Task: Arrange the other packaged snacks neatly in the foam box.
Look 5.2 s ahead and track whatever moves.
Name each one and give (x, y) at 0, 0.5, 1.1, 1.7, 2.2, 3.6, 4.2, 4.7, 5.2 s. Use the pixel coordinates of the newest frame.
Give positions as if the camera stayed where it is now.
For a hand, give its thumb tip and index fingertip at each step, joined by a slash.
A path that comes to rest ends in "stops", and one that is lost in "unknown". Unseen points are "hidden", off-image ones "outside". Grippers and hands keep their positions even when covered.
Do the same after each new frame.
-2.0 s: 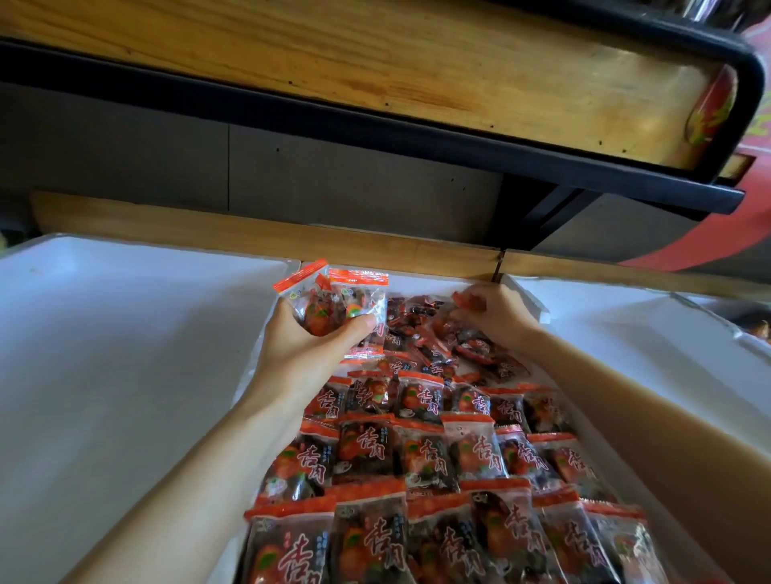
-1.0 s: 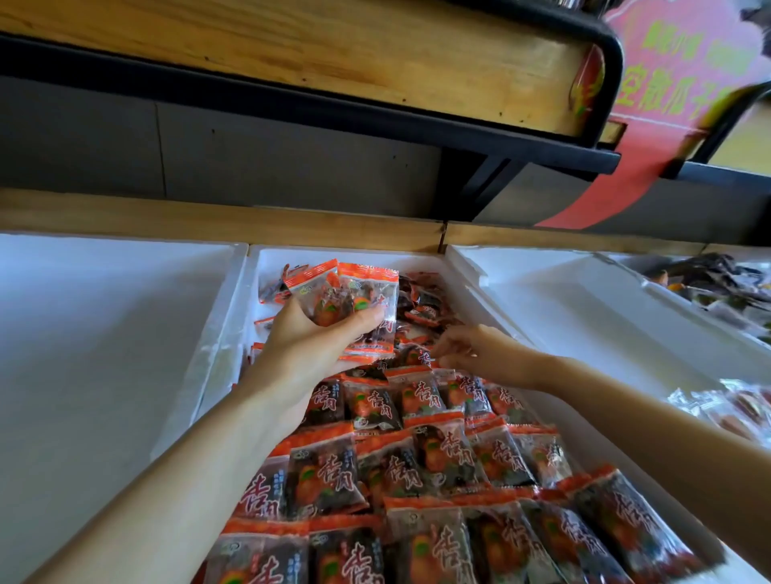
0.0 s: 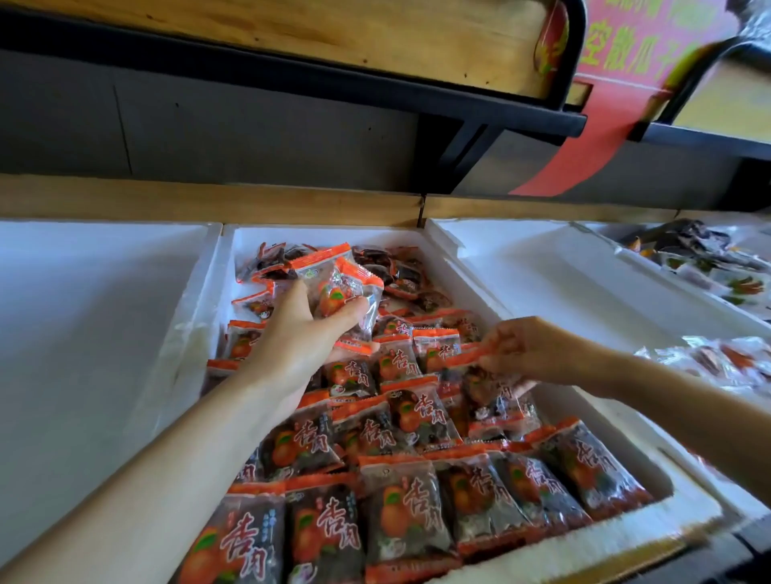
orange-edged apricot snack packet: (488, 391) (474, 401) stops
orange-edged apricot snack packet: (359, 299) (383, 319) (424, 297) (495, 404) (483, 397) (483, 397) (483, 397) (483, 397) hidden
orange-edged apricot snack packet: (325, 279) (356, 298) (373, 293) (415, 314) (485, 313) (462, 329) (462, 329) (462, 329) hidden
orange-edged apricot snack packet: hidden hidden hidden hidden hidden hidden (396, 259) (340, 237) (221, 237)
orange-edged apricot snack packet: hidden hidden hidden hidden hidden hidden (423, 280) (375, 240) (239, 240)
left hand: (366, 301)/(349, 275) (397, 323)/(377, 294) (382, 291)/(397, 295) (430, 309)/(441, 293) (486, 312)/(486, 299) (399, 284)/(397, 268) (402, 267)/(401, 263) (353, 217)/(353, 229) (261, 227)/(259, 227)
right hand: (478, 367)/(477, 363) (439, 314)/(437, 303) (448, 285)/(457, 292) (508, 376)/(510, 379) (493, 285)/(492, 290) (411, 308)/(422, 295) (417, 290)/(418, 271) (382, 230)/(383, 219) (241, 209)/(237, 204)

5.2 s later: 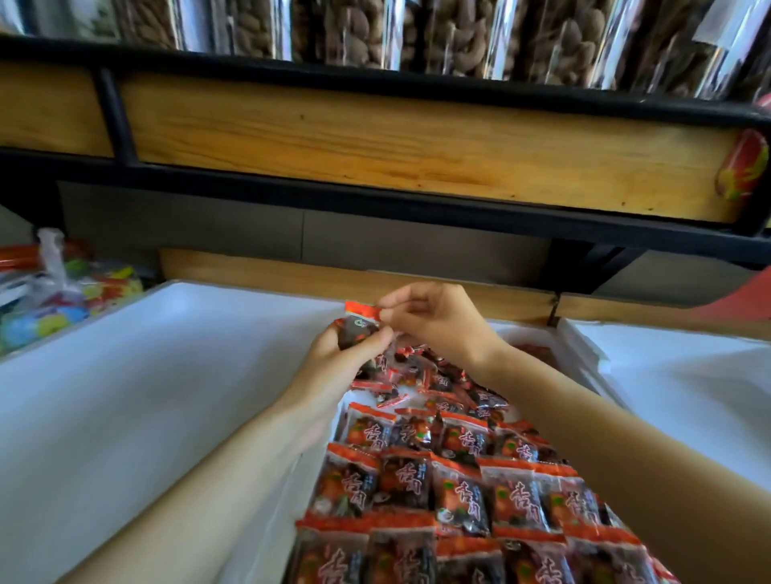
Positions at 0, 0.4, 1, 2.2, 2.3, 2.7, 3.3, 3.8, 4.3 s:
orange-edged apricot snack packet: (357, 334) (293, 343) (276, 341) (288, 333) (290, 335) (284, 330) (278, 337) (292, 352) (317, 358)
orange-edged apricot snack packet: (371, 340) (299, 347) (283, 346) (289, 336) (291, 337) (287, 333) (281, 341) (294, 353) (323, 364)
orange-edged apricot snack packet: hidden (391, 362) (373, 326) (329, 328) (331, 330) (327, 325) (322, 331) (335, 344) (399, 347)
orange-edged apricot snack packet: hidden hidden (382, 375) (380, 380) (378, 380) (383, 364) (358, 414) (357, 426) (357, 426)
left hand: (391, 330)/(389, 326) (318, 329)/(312, 326) (292, 314)/(287, 331) (342, 324)/(319, 322) (345, 327)/(321, 325) (340, 320)/(318, 317) (331, 322)/(312, 320) (347, 349)/(332, 344) (365, 351)/(355, 351)
right hand: (377, 313)/(376, 310) (374, 385)/(377, 376) (367, 313)/(368, 315) (389, 387)/(391, 385) (382, 388)/(389, 387) (376, 359)/(378, 359) (366, 407)/(370, 405) (373, 338)/(365, 337) (405, 351)/(402, 361)

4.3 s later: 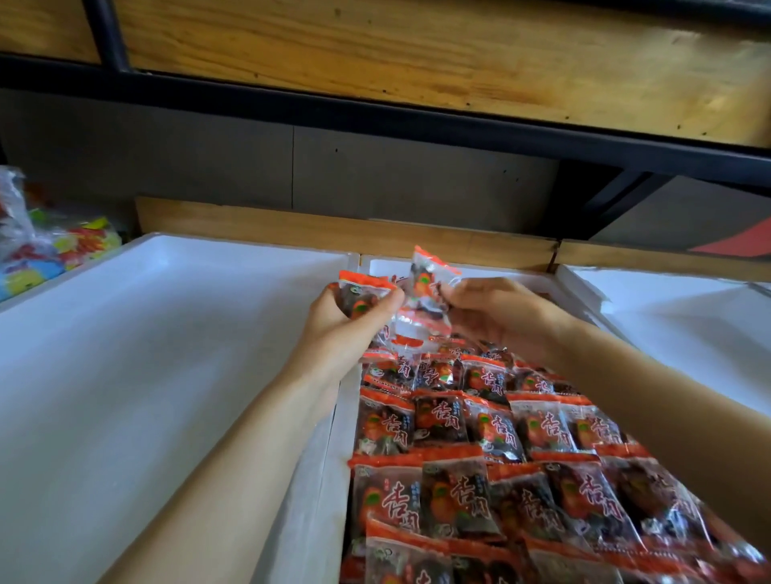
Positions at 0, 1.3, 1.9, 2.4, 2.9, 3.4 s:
orange-edged apricot snack packet: (353, 301) (362, 322) (391, 320) (422, 325) (478, 348) (512, 361)
orange-edged apricot snack packet: (367, 305) (397, 336) (496, 353) (489, 376) stops
orange-edged apricot snack packet: (429, 290) hidden (437, 369) stops
left hand: (408, 291)/(389, 294) (363, 281)/(374, 299) (403, 322)/(395, 299) (425, 333)/(428, 299) (482, 353)/(496, 327) (493, 355)/(498, 349)
right hand: (440, 293)/(436, 303) (378, 348)/(397, 322) (503, 351)/(503, 342) (479, 322)/(481, 315) (492, 336)/(476, 325) (536, 358)/(527, 316)

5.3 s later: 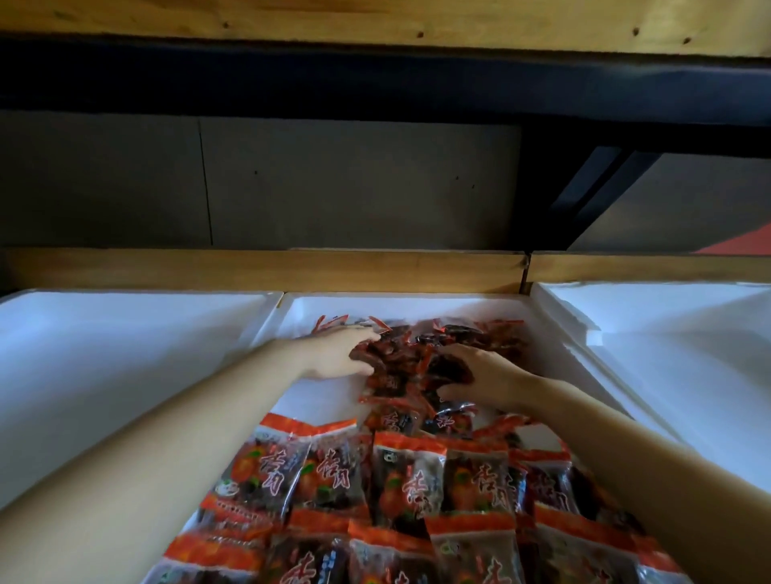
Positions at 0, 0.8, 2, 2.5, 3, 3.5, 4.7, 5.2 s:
orange-edged apricot snack packet: hidden (358, 310) (201, 355) (202, 352) (196, 368) (148, 368) (200, 381) (169, 370)
orange-edged apricot snack packet: hidden (400, 273) (232, 388) (236, 388) (222, 398) (170, 378) hidden hidden
orange-edged apricot snack packet: hidden hidden (383, 383) (391, 370) (228, 376) (191, 382) (211, 392) hidden
orange-edged apricot snack packet: hidden hidden hidden hidden hidden hidden (272, 383) (232, 379)
left hand: (370, 375)/(372, 345) (345, 293)/(341, 302) (208, 346)/(228, 345) (212, 346)/(229, 348) (191, 347)/(226, 349) (225, 351)/(216, 342) (223, 347)/(248, 353) (255, 366)/(245, 349)
right hand: (435, 388)/(428, 349) (399, 265)/(402, 275) (397, 417)/(397, 401) (382, 391)/(398, 357) (244, 353)/(253, 349) (291, 316)/(285, 304) (259, 363)/(262, 362) (391, 340)/(389, 343)

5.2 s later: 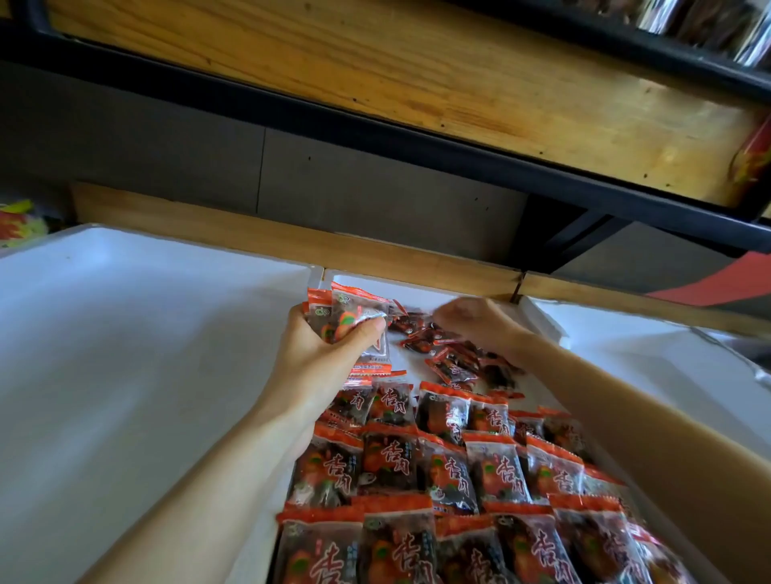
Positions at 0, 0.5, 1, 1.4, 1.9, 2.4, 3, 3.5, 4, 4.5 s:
orange-edged apricot snack packet: (319, 313) (320, 314) (310, 315) (267, 296) (263, 295) (309, 323) (329, 337) (301, 324) (331, 326) (282, 283)
orange-edged apricot snack packet: hidden hidden hidden hidden hidden hidden (364, 377) (345, 349) (366, 365) (370, 337)
orange-edged apricot snack packet: (360, 325) (357, 326) (349, 326) (311, 305) (309, 306) (345, 326) (410, 326) (396, 444) (391, 452) (391, 452)
orange-edged apricot snack packet: hidden (431, 367) (431, 354) (402, 348) (339, 452) (331, 464) stops
left hand: (394, 318)/(356, 307) (380, 323)/(351, 314) (374, 318)/(344, 311) (334, 295)/(305, 287) (330, 291)/(301, 286) (378, 310)/(373, 319) (398, 344)/(379, 332) (364, 320)/(335, 315) (351, 301)/(348, 319) (265, 272)/(283, 287)
right hand: (434, 319)/(432, 321) (426, 384)/(408, 367) (422, 356)/(434, 327) (403, 323)/(401, 320) (331, 424)/(331, 411) (349, 342)/(364, 305) (419, 322)/(409, 327) (390, 430)/(400, 421) (373, 372)/(393, 318) (386, 322)/(390, 329)

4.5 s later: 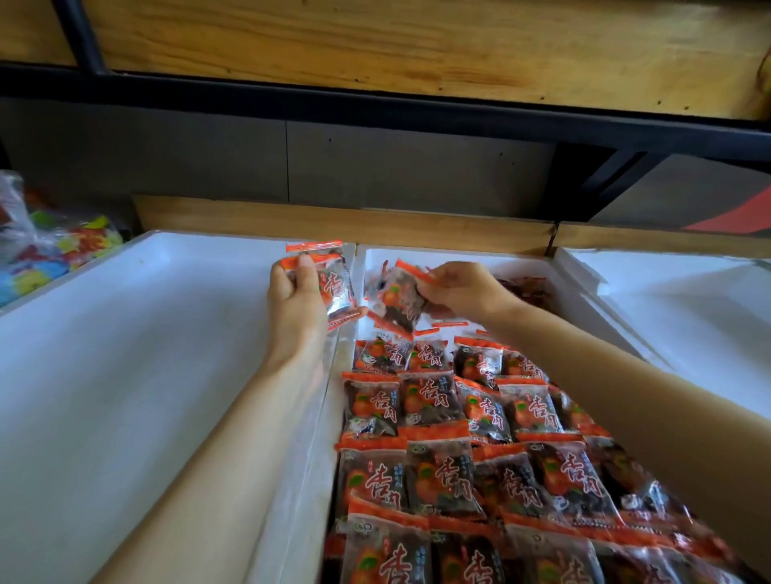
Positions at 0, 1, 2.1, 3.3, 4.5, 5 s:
orange-edged apricot snack packet: (316, 258) (334, 270) (381, 300) (473, 365) (483, 451) (479, 469)
orange-edged apricot snack packet: (330, 291) (345, 305) (430, 352) hidden hidden hidden
orange-edged apricot snack packet: (399, 299) (377, 352) (377, 352) (377, 352) (377, 352) hidden
left hand: (300, 250)/(316, 261) (329, 267)/(341, 277) (382, 292)/(385, 282) (494, 348)/(472, 324) (473, 493)/(469, 428) unknown
right hand: (413, 284)/(418, 290) (371, 279)/(371, 277) (424, 328)/(426, 329) (520, 415)/(526, 413) (497, 484)/(467, 437) (553, 326)/(544, 299)

